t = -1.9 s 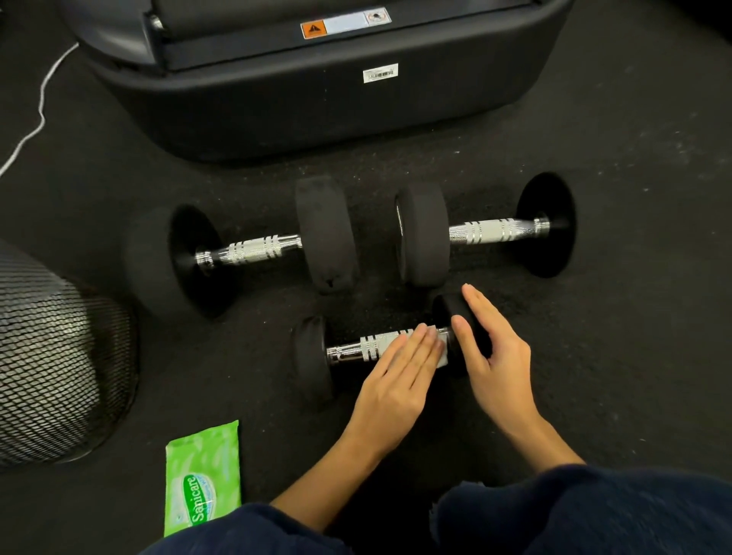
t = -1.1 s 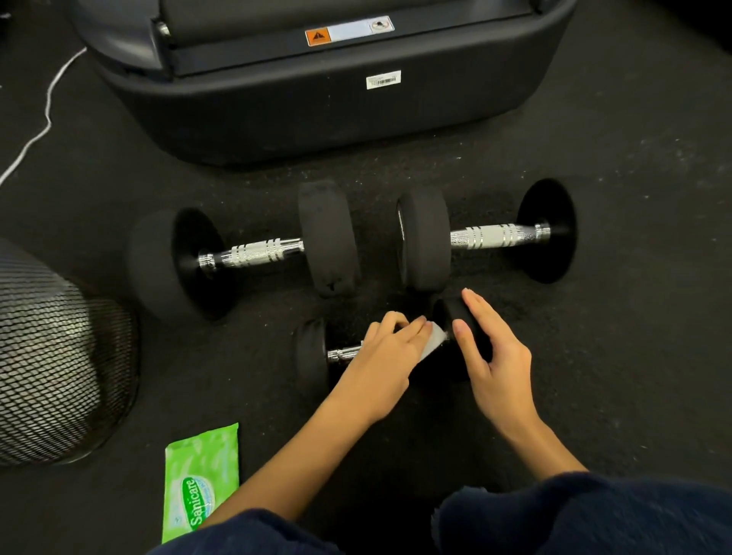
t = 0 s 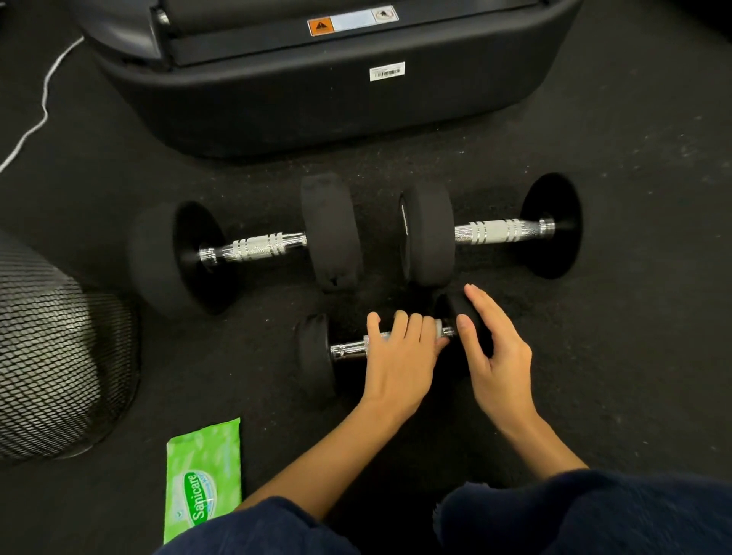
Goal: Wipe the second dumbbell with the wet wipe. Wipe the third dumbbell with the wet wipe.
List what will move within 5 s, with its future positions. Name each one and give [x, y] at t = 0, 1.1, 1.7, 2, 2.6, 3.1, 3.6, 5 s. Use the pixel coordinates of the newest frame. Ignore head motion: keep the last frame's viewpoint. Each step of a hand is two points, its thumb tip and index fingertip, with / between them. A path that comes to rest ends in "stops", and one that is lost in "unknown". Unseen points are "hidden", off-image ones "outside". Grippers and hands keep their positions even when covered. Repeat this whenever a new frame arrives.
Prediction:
white wet wipe: [437, 328] [442, 345] [435, 341] [429, 333] [427, 339] [422, 326] [481, 289] [461, 237]
left hand: [439, 337]/[424, 325] [433, 364]/[433, 322] [426, 366]/[429, 317] [413, 359]/[414, 310] [408, 361]/[428, 322] [385, 344]/[416, 300] [435, 307]/[468, 261] [455, 238]/[437, 176]
right hand: [463, 321]/[470, 286] [464, 321]/[469, 286] [465, 325]/[471, 288] [465, 322]/[470, 287] [465, 326]/[470, 289] [470, 315]/[466, 289] [481, 287]/[460, 284] [470, 255]/[459, 221]

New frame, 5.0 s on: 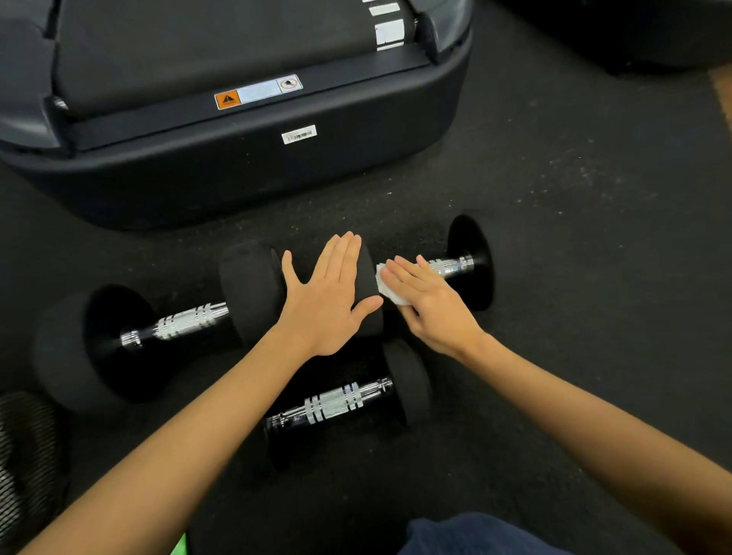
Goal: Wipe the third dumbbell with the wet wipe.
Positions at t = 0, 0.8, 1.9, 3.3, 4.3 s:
white wet wipe: [390, 284] [390, 286] [387, 267] [380, 280] [383, 282]
right hand: [401, 300]/[385, 269] [382, 285]/[376, 270] [376, 266]/[376, 272] [387, 284]/[376, 267] [394, 299]/[378, 273]

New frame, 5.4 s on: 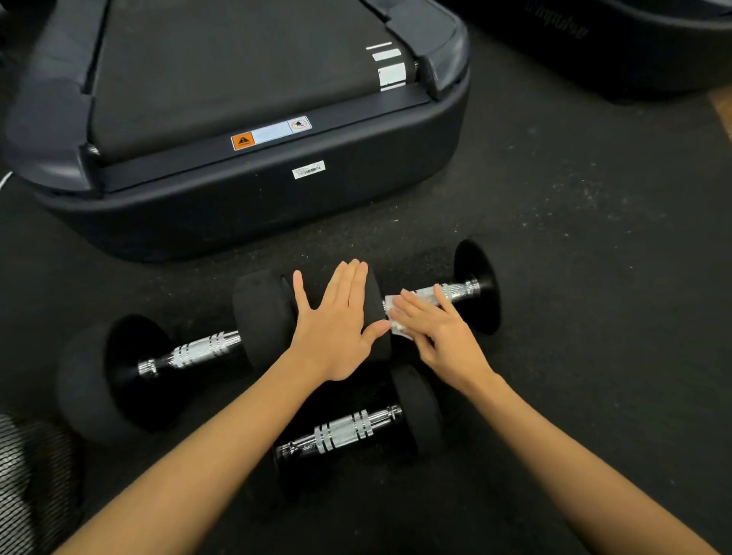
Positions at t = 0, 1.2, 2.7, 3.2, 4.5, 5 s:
white wet wipe: [397, 317] [456, 274] [452, 287] [454, 292] [459, 291] [455, 295]
left hand: [385, 315]/[362, 261] [443, 264]/[447, 253] [449, 337]/[453, 292] [457, 324]/[465, 281] [434, 304]/[453, 277] [433, 314]/[454, 287]
right hand: [409, 326]/[392, 304] [485, 281]/[517, 240] stops

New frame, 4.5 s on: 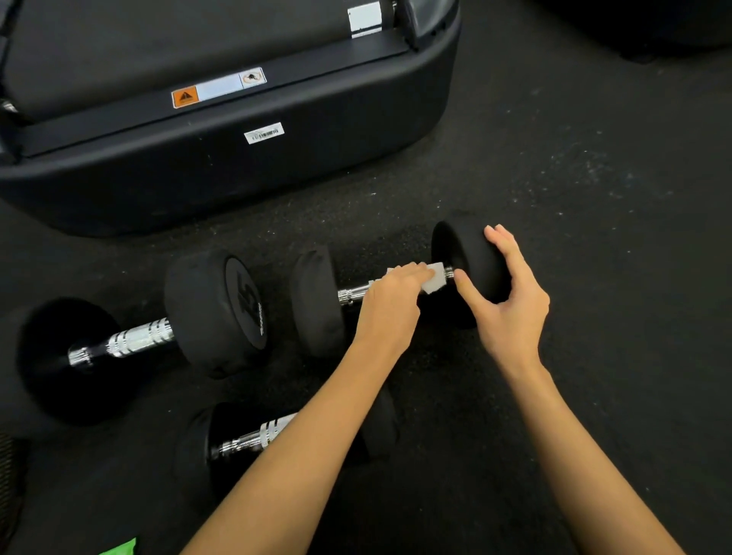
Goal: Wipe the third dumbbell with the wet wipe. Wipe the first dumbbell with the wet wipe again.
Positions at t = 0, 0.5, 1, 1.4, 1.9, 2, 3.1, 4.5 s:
white wet wipe: [430, 277] [425, 282] [349, 307] [206, 412] [211, 409] [210, 418] [202, 421] [102, 353]
left hand: [402, 292]/[425, 261] [399, 303]/[425, 273] [334, 306]/[357, 296] [208, 406]/[218, 376] [201, 449]/[195, 392] [190, 442]/[189, 390] [178, 427]/[173, 414] [7, 338]/[12, 308]
right hand: [459, 271]/[492, 229] [460, 271]/[492, 227] [445, 280]/[448, 268] [198, 427]/[214, 412] [225, 415]/[212, 418] [224, 417]/[214, 417] [214, 426]/[207, 404] [116, 356]/[85, 321]

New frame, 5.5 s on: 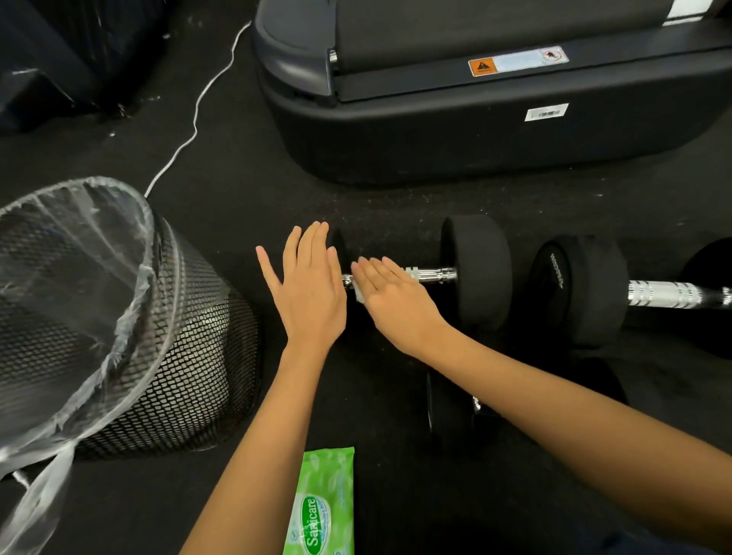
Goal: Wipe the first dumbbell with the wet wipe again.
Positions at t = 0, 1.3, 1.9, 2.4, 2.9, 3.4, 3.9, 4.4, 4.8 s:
white wet wipe: [359, 289] [362, 277] [349, 282] [360, 280] [357, 285] [358, 281] [394, 260] [399, 267] [432, 286]
left hand: [326, 249]/[320, 225] [326, 250]/[320, 225] [327, 250]/[319, 226] [327, 250]/[319, 226] [327, 250]/[320, 227] [329, 249]/[321, 226] [372, 253]/[373, 244] [402, 250]/[401, 255] [438, 291]/[437, 267]
right hand: [370, 294]/[349, 254] [353, 269]/[359, 264] [368, 293]/[352, 261] [356, 275]/[354, 270] [347, 297]/[350, 275] [353, 284]/[357, 275] [379, 263]/[371, 248] [413, 269]/[413, 225] [453, 270]/[485, 212]

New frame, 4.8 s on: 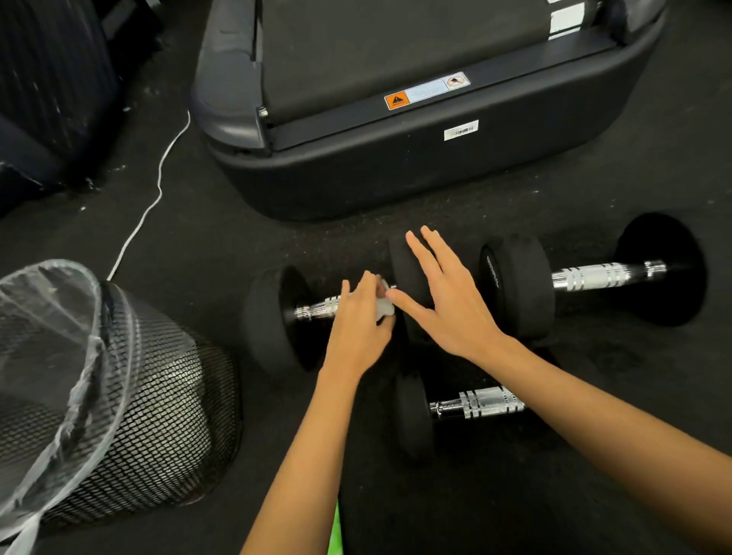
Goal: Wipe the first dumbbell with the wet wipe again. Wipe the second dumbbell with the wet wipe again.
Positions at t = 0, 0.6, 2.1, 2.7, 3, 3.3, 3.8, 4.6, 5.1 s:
white wet wipe: [383, 306] [391, 303] [392, 295] [393, 295] [390, 287] [376, 281] [385, 293] [410, 334] [452, 393]
left hand: [390, 309]/[385, 287] [384, 298]/[385, 278] [379, 300]/[381, 299] [381, 304]/[382, 298] [385, 279]/[384, 300] [370, 287]/[374, 293] [370, 298]/[379, 293] [397, 333]/[405, 292] [434, 413]/[414, 368]
right hand: [392, 289]/[413, 231] [398, 283]/[414, 230] [397, 286]/[409, 233] [398, 284]/[410, 232] [401, 286]/[412, 236] [399, 285]/[410, 235] [400, 283]/[413, 232] [412, 326]/[401, 307] [462, 403]/[447, 373]

